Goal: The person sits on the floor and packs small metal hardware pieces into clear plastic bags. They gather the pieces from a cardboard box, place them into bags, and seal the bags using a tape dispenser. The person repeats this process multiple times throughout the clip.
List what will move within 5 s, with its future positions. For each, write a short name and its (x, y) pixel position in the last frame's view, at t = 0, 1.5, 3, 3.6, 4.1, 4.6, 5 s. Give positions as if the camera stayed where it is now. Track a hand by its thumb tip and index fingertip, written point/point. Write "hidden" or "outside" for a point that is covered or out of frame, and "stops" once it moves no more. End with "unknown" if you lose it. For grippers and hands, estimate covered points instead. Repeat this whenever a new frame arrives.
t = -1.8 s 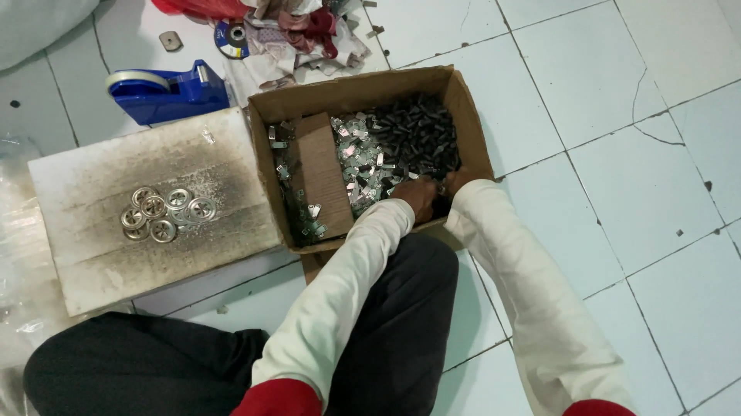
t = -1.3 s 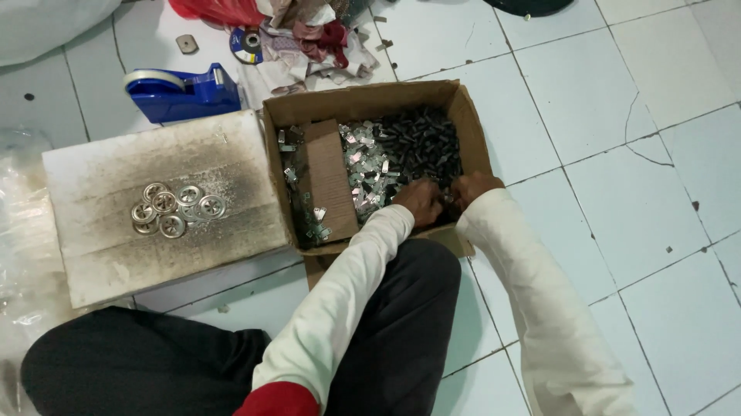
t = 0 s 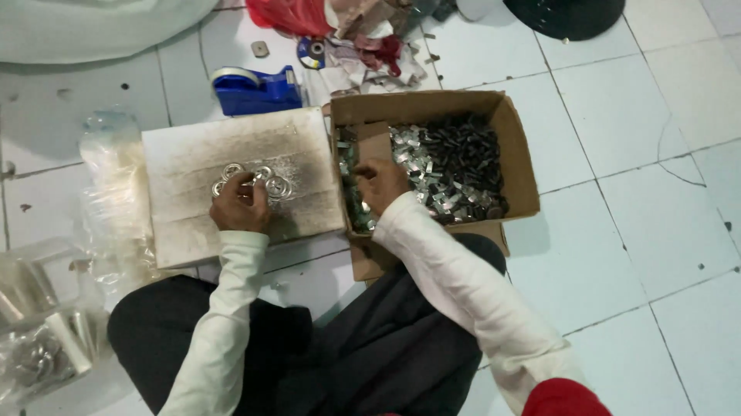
round silver metal piece: hidden (471, 180) (460, 180) (457, 174) (340, 179) (237, 172) hidden
round silver metal piece: hidden hidden hidden (485, 182) (389, 171) (293, 174) hidden
left hand: (259, 181)/(250, 175) (465, 180)/(466, 181) (456, 180)/(456, 176) (453, 171)/(452, 172) (332, 182)/(331, 180) (249, 176)/(232, 173) (227, 196)/(210, 194)
right hand: (359, 180)/(354, 172) (513, 168)/(519, 177) (499, 191)/(493, 193) (493, 180)/(493, 170) (398, 176)/(404, 165) (293, 174)/(304, 163) (299, 196)/(305, 187)

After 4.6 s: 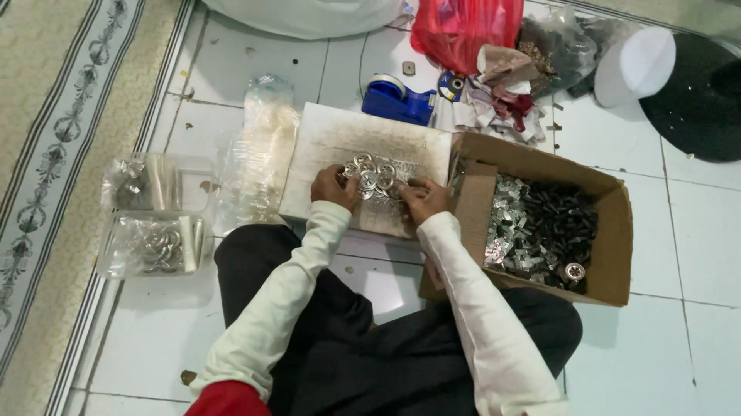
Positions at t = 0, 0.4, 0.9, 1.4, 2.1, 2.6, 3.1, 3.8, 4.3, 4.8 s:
clear plastic bag: hidden hidden hidden hidden (260, 156) (296, 149) (332, 152) (339, 175) (347, 171) (340, 186)
left hand: (359, 179)/(344, 172) (332, 190)/(319, 183) (326, 196)/(319, 186) (256, 169)/(248, 164) (243, 157)/(237, 154) (264, 144)/(269, 118) (281, 122)/(272, 109) (325, 128)/(331, 138) (333, 129)/(333, 139) (309, 138)/(319, 139)
right hand: (397, 189)/(408, 183) (393, 211)/(402, 204) (388, 213)/(396, 202) (274, 191)/(274, 175) (272, 192)/(268, 176) (306, 110)/(306, 82) (344, 97)/(350, 99) (336, 132)/(343, 130) (330, 146)/(342, 139) (326, 146)/(338, 144)

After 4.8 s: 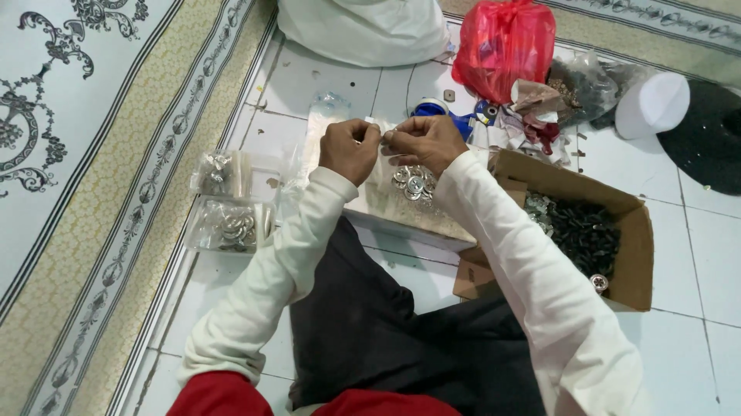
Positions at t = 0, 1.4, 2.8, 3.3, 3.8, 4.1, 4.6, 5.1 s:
clear plastic bag: (391, 171) (415, 176) (408, 179) (405, 181) (403, 180) (405, 179) (418, 181) (411, 179)
small stack of round metal pieces: hidden (439, 195) (436, 194) (435, 195) (426, 189) (435, 189) (428, 147) hidden
left hand: (372, 131)/(377, 134) (390, 148)/(393, 147) (388, 157)/(390, 152) (386, 159)/(387, 156) (386, 159)/(387, 156) (388, 156)/(390, 153) (405, 154)/(405, 152) (396, 149)/(398, 147)
right hand: (385, 136)/(393, 138) (445, 144)/(426, 136) (428, 203)/(436, 189) (429, 202)/(440, 193) (424, 193)/(424, 178) (433, 195)/(439, 183) (423, 155)/(426, 137) (421, 155)/(412, 149)

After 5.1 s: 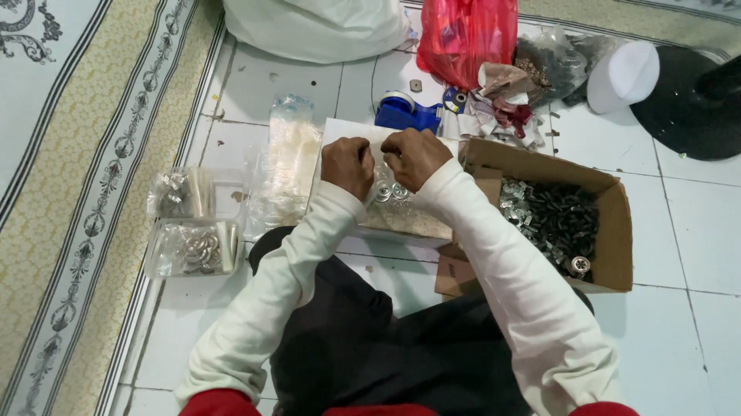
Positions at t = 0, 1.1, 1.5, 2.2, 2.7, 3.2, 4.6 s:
small stack of round metal pieces: hidden (396, 190) (425, 182) (425, 168) (384, 166) hidden hidden
right hand: (392, 157)/(383, 151) (389, 200)/(396, 184) (415, 188)/(427, 171) (414, 169)/(425, 161) (381, 173)/(386, 157) (414, 141)/(410, 134) (408, 201)/(403, 185)

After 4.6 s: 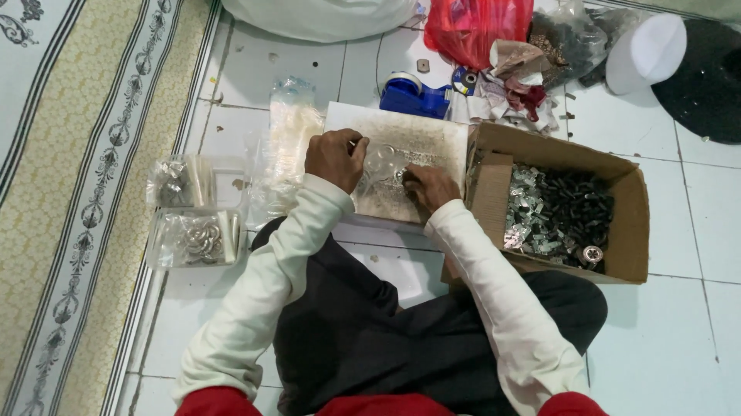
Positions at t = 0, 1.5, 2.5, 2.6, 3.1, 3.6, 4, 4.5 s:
clear plastic bag: (380, 172) (378, 184) (365, 174) (365, 173) (359, 171) (362, 171) (364, 173) (380, 178)
small stack of round metal pieces: (408, 177) (378, 149) hidden hidden hidden hidden hidden hidden
small stack of round metal pieces: hidden hidden (405, 164) (400, 163) (398, 158) (383, 175) (387, 174) (399, 142)
left hand: (363, 142)/(361, 142) (371, 145)/(369, 147) (342, 143)/(343, 144) (344, 143)/(344, 145) (337, 142)/(339, 145) (342, 143)/(342, 145) (345, 144)/(345, 147) (362, 147)/(362, 149)
right hand: (412, 186)/(406, 169) (381, 159)/(385, 143) (398, 173)/(405, 158) (394, 167)/(392, 139) (395, 162)/(401, 147) (377, 174)/(385, 155) (384, 181)/(393, 172) (391, 146)/(403, 135)

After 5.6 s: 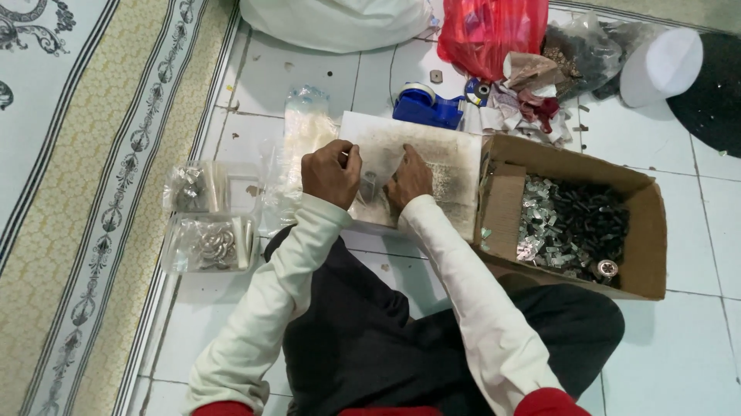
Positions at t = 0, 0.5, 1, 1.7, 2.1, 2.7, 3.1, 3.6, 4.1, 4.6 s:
clear plastic bag: (373, 180) (374, 181) (378, 181) (383, 184) (380, 188) (380, 165) (391, 168) (400, 167) (404, 172) (420, 121)
round silver metal piece: (404, 173) (406, 174) (412, 179) (425, 147) (379, 153) hidden hidden hidden hidden hidden
left hand: (355, 151)/(354, 154) (355, 151)/(355, 154) (360, 152)/(359, 155) (364, 153)/(364, 156) (366, 154)/(365, 156) (355, 114)/(353, 119) (385, 137)/(391, 125) (386, 139)/(386, 143) (394, 152)/(398, 147) (414, 84)/(412, 79)
right hand: (388, 176)/(393, 154) (406, 185)/(401, 164) (419, 189)/(406, 171) (431, 154)/(428, 142) (387, 156)/(386, 146) (405, 134)/(407, 134) (411, 169)/(416, 168) (420, 166)/(437, 163) (415, 183)/(443, 118) (458, 95)/(455, 93)

